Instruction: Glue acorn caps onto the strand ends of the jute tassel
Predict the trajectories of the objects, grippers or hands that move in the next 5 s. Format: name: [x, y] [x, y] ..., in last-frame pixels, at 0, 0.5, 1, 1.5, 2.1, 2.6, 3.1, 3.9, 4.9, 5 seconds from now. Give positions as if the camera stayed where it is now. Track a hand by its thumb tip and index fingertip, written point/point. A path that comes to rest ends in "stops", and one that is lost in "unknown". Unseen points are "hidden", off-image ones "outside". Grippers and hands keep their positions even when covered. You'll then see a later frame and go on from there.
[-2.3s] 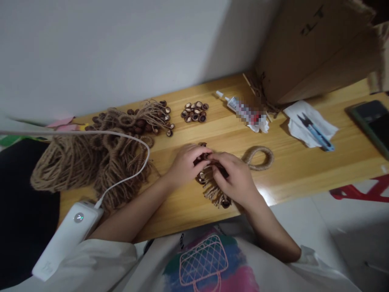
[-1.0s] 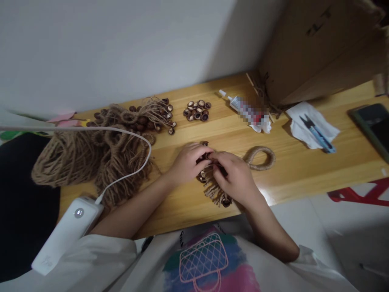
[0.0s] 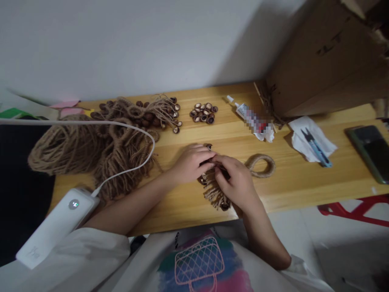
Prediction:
jute tassel with loop and acorn caps: [221, 177] [221, 177] [220, 177] [217, 176] [217, 162] stops
left hand: [216, 163]/[216, 160] [216, 163]/[215, 160] [215, 163]/[215, 160] [211, 160]/[214, 158] [206, 149]/[210, 151] [210, 148]/[213, 149] [212, 149]/[214, 147] stops
right hand: [218, 168]/[211, 161] [218, 169]/[210, 161] [217, 168]/[210, 161] [216, 165]/[209, 158] [214, 153]/[206, 147] [215, 153]/[209, 146] [215, 155]/[209, 148] stops

